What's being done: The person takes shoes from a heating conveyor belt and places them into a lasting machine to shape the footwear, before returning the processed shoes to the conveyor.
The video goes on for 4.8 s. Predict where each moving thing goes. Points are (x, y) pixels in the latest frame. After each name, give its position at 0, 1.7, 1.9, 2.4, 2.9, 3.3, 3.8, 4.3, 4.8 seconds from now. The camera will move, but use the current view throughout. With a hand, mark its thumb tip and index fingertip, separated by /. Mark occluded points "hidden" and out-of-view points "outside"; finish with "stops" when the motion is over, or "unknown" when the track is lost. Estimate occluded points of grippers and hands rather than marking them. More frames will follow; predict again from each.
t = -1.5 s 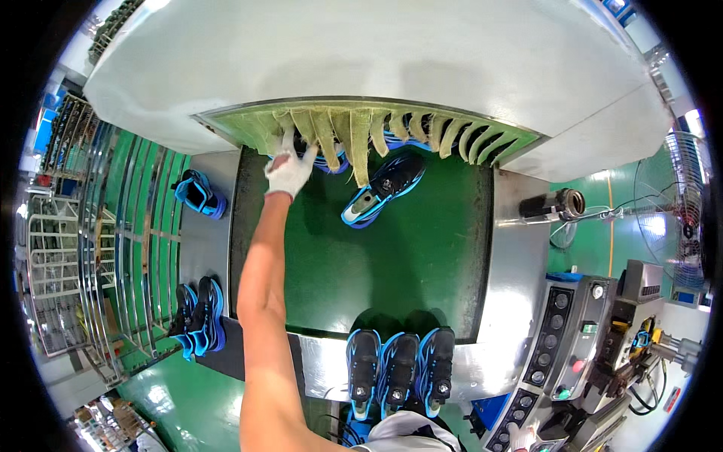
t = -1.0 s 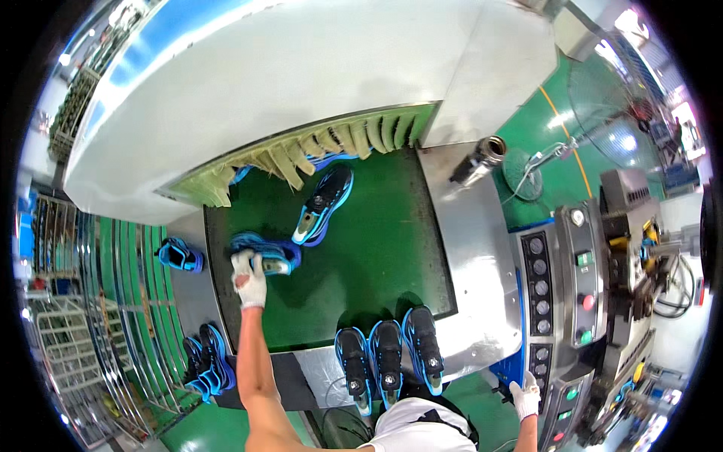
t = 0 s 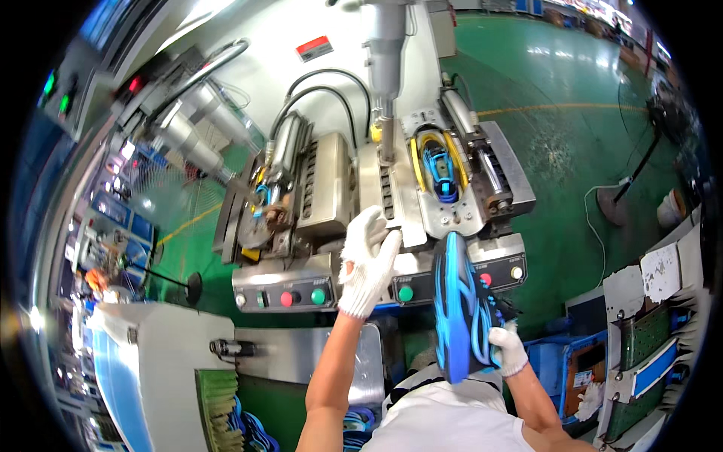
black and blue sneaker: (465, 307) (437, 167) (429, 150) stops
black and blue sneaker: (359, 420) (359, 420) (359, 420) (333, 403) (340, 379) (518, 363) (657, 319) hidden hidden
black and blue sneaker: (439, 169) (347, 397) (336, 393) (357, 367) (373, 374) (543, 378) (642, 396) hidden hidden
left hand: (394, 238)/(373, 210) (357, 397)/(338, 407) (349, 400)/(332, 410) (351, 401)/(329, 408) (353, 395)/(332, 385) (502, 395)/(505, 360) (655, 336)/(660, 310) (436, 355)/(429, 353) (232, 427)/(226, 431)
right hand: (485, 330)/(476, 308) (423, 176)/(437, 169) (404, 264)/(390, 235) (380, 374)/(373, 368) (379, 385)/(386, 377) (539, 405)/(545, 397) (648, 394)/(654, 406) (537, 344)/(540, 331) (490, 354)/(492, 343)

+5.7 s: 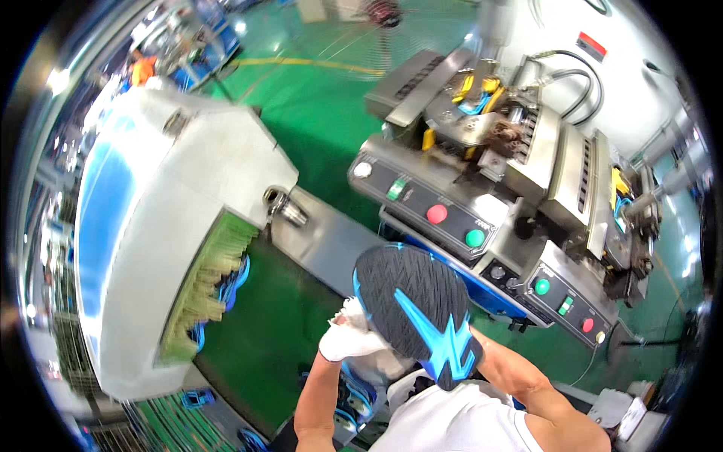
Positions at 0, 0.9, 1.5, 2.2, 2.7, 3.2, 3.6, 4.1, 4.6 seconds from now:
black and blue sneaker: (416, 314) (538, 244) (560, 248) (482, 123) (469, 135) (480, 125) (475, 109) stops
black and blue sneaker: (476, 103) (476, 103) (475, 120) (407, 195) (359, 363) (350, 343) (350, 353) (366, 361) (366, 361)
left hand: (389, 333)/(381, 287) (478, 163)/(483, 142) (469, 138)/(470, 116) (398, 225)/(382, 201) (372, 375)/(348, 374) (368, 351)/(347, 351) (373, 351)/(353, 350) (236, 350)/(222, 350) (211, 331)/(203, 333)
right hand: (420, 307)/(401, 311) (565, 267)/(543, 248) (572, 283)/(562, 259) (490, 126)/(487, 121) (464, 117)/(468, 118) (468, 113)/(466, 118) (461, 236)/(465, 203) (495, 289)/(502, 256) (491, 332)/(504, 312)

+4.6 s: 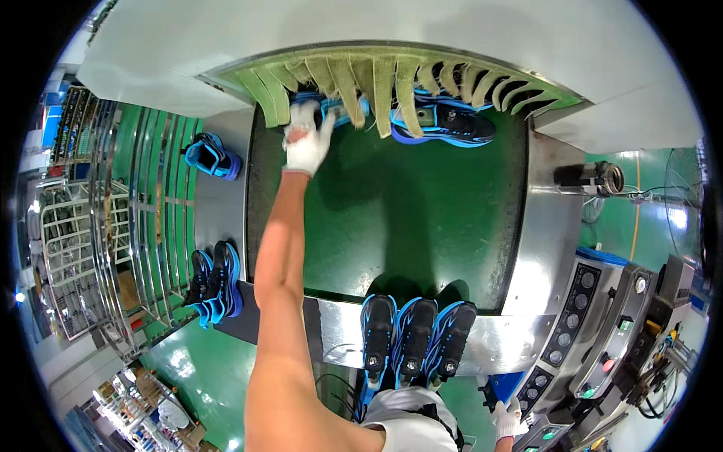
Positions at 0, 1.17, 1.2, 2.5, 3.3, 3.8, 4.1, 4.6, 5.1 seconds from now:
black and blue sneaker: outside outside outside (482, 378) (473, 359) (481, 360) (486, 439) outside outside
black and blue sneaker: (451, 342) (451, 342) (451, 342) hidden (447, 339) (461, 325) (506, 420) outside outside
black and blue sneaker: (330, 111) outside outside (578, 425) outside stops
left hand: (330, 118)/(315, 106) outside/(587, 449) outside/(586, 447) (464, 378)/(464, 347) (438, 369)/(428, 347) (447, 351)/(432, 315) (483, 426)/(506, 403) outside outside
right hand: (499, 404)/(514, 399) outside outside (580, 420)/(576, 421) (513, 398)/(546, 392) (475, 368)/(483, 359) (468, 444)/(469, 439) outside outside

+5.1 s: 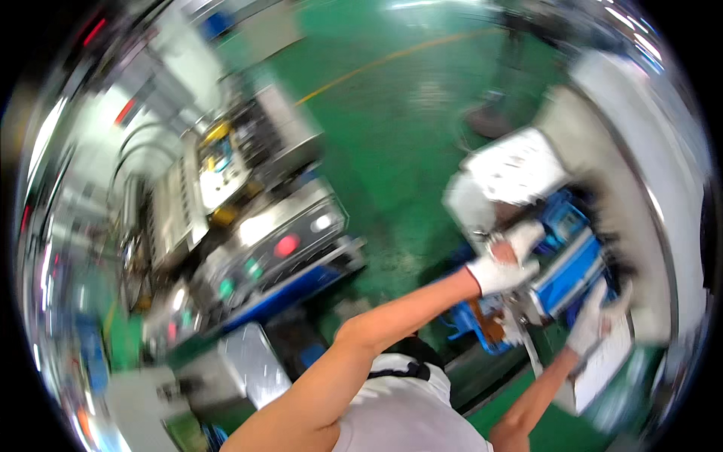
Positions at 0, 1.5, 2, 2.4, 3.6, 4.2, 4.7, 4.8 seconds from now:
black and blue sneaker: (137, 245) (137, 245) (137, 245) (137, 245) (130, 274) (284, 410) (291, 423) (289, 419)
black and blue sneaker: hidden (229, 405) (206, 332) (210, 263) (176, 256) (184, 240) (156, 261) (144, 250)
left hand: (532, 266)/(535, 232) (231, 415)/(229, 415) (185, 357)/(167, 350) (161, 318)/(150, 311) (138, 289)/(122, 287) (292, 405)/(290, 420) (295, 414)/(293, 427) (296, 410)/(291, 424)
right hand: (607, 283)/(626, 280) (270, 363)/(273, 350) (220, 333)/(207, 321) (228, 277)/(222, 252) (184, 265)/(188, 251) (177, 246)/(183, 243) (151, 271)/(148, 254) (172, 299)/(157, 278)

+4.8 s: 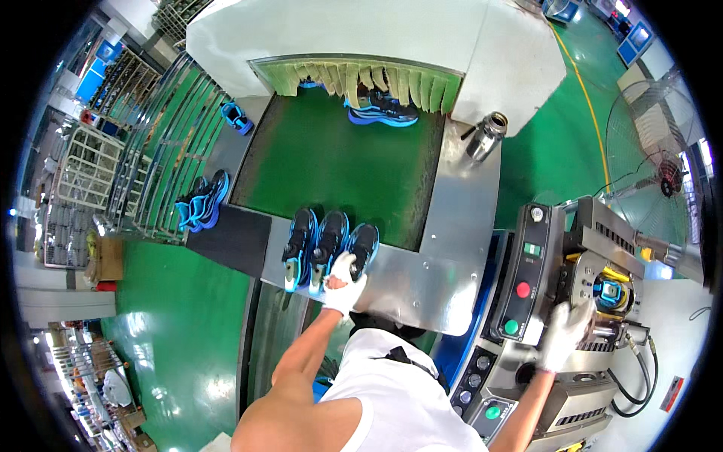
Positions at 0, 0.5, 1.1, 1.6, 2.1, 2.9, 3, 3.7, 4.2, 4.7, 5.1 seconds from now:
black and blue sneaker: (359, 254) (359, 272) (359, 272) (359, 272) (359, 272) (359, 272) (359, 272) (359, 272) (359, 272) (369, 259) (405, 262)
black and blue sneaker: outside outside outside outside outside (541, 441) (542, 444) (407, 300) (393, 267) (399, 265) (424, 300)
black and blue sneaker: (310, 84) (310, 84) (320, 84) (344, 163) outside outside outside (543, 435) outside stops
left hand: (363, 276)/(353, 258) (329, 159)/(330, 150) (316, 89)/(310, 87) (354, 180)/(355, 175) (503, 423)/(531, 427) (546, 433)/(554, 419) (549, 430)/(554, 417) (375, 282)/(379, 261) (385, 294)/(366, 270) (368, 291)/(358, 262) (388, 279)/(397, 251)
right hand: (565, 305)/(593, 300) (500, 341)/(535, 333) (440, 379)/(468, 378) (394, 294)/(425, 282) (457, 416)/(470, 407) outside outside (543, 427)/(538, 432) (467, 382)/(498, 374) (370, 292)/(390, 287) (412, 309)/(413, 317)

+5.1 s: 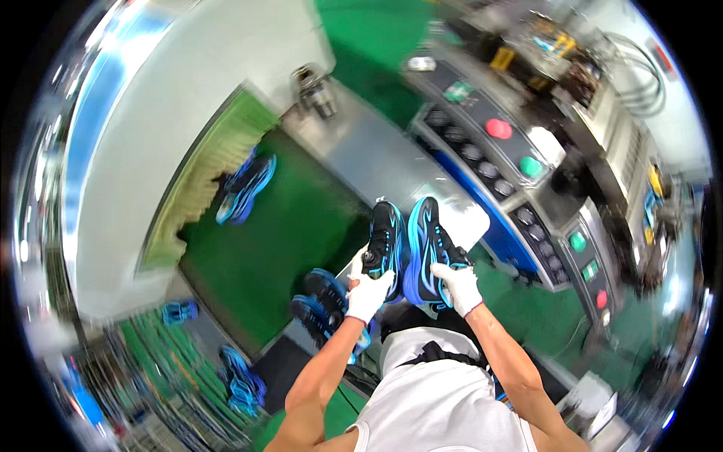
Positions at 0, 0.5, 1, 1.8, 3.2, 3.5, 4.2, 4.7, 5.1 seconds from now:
black and blue sneaker: (384, 249) (564, 369) (572, 440) hidden hidden hidden hidden hidden hidden
black and blue sneaker: (548, 43) (548, 43) (548, 43) (548, 43) (548, 43) (548, 43) (534, 55) (541, 37) (409, 171)
black and blue sneaker: (430, 254) (561, 415) outside hidden hidden hidden hidden hidden hidden
black and blue sneaker: (247, 189) (247, 189) (247, 189) (247, 189) (449, 216) (557, 216) (546, 215) (569, 204) (512, 55)
left hand: (392, 275)/(370, 251) (540, 377)/(565, 355) (560, 444)/(574, 435) (271, 207)/(270, 204) (460, 198)/(453, 153) (524, 142)/(523, 116) (524, 67)/(527, 40) (536, 39)/(527, 12) (404, 200)/(379, 184)
right hand: (433, 268)/(441, 270) (536, 410)/(533, 404) outside (515, 312)/(529, 301) (541, 240)/(514, 211) (615, 237)/(593, 204) (610, 244)/(588, 209) (581, 249)/(584, 233) (528, 44)/(529, 43)

